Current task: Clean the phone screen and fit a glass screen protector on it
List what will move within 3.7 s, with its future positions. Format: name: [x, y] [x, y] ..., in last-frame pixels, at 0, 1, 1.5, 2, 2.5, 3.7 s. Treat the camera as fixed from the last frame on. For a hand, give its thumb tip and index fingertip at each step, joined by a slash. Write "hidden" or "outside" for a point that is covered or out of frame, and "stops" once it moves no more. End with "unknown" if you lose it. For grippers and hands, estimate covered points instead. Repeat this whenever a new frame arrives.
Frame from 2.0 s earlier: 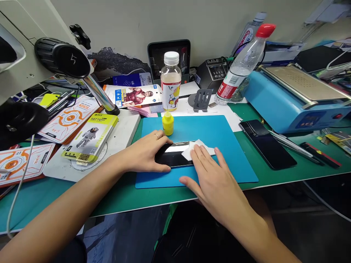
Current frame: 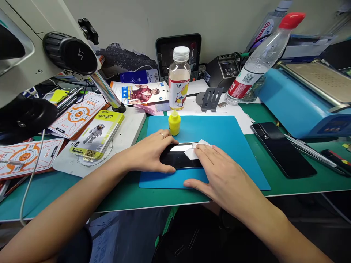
white cleaning wipe: [199, 150] [197, 146] [199, 153] [202, 155] [188, 150] [196, 161]
left hand: [175, 170]/[178, 145] [175, 170]/[179, 146] [175, 170]/[178, 146] [176, 171]/[179, 145] [176, 173]/[178, 146] [175, 178]/[180, 145]
right hand: [184, 181]/[194, 149] [182, 177]/[190, 144] [182, 194]/[193, 154] [187, 196]/[196, 155] [162, 191]/[179, 149] [181, 202]/[188, 163]

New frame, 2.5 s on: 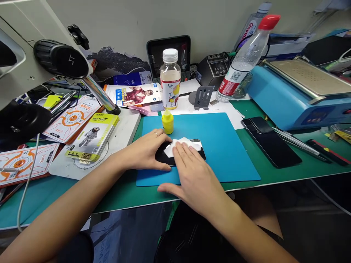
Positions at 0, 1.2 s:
white cleaning wipe: [182, 147] [190, 156]
right hand: [157, 187]/[173, 146] [176, 196]/[181, 159]

